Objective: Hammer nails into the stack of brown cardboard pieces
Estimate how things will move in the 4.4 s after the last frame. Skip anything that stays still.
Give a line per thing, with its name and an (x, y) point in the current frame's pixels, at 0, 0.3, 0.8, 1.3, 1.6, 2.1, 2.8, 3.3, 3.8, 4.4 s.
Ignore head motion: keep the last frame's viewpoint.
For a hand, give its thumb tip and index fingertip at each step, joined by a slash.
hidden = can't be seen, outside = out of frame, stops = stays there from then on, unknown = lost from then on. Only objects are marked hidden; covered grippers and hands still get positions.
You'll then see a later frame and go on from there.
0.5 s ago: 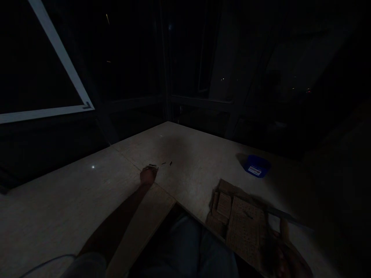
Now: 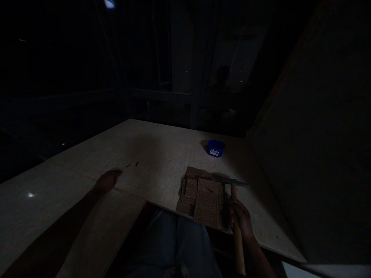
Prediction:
wooden-handled hammer: (236, 212) (236, 214) (235, 214) (233, 204) (227, 203) (226, 204) (226, 205) (228, 201) (224, 204) (223, 204)
small dark nail: hidden hidden (150, 161) (208, 187) stops
left hand: (116, 177)/(122, 174) (116, 179)/(120, 177) (150, 163)/(152, 161) (204, 187)/(207, 186) (206, 189)/(210, 188) (207, 189)/(210, 189) (208, 190)/(211, 186) stops
right hand: (230, 201)/(227, 201) (230, 200)/(227, 199) (229, 200)/(227, 199) (227, 194)/(227, 195) (219, 193)/(220, 195) (215, 194)/(219, 195) (214, 195)/(219, 195) (223, 199)/(220, 199) (220, 204)/(217, 205) (220, 207)/(216, 205)

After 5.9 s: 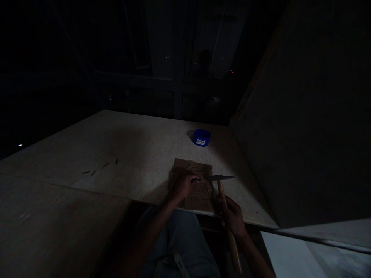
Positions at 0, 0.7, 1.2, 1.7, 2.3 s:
wooden-handled hammer: (224, 207) hidden hidden (227, 200) (228, 208)
small dark nail: (93, 173) (93, 173) (89, 175) (123, 165) (188, 175)
left hand: (198, 181)/(201, 180) (120, 171)/(121, 165) (90, 176)/(93, 177) (125, 165)/(125, 159) (188, 177)/(189, 176)

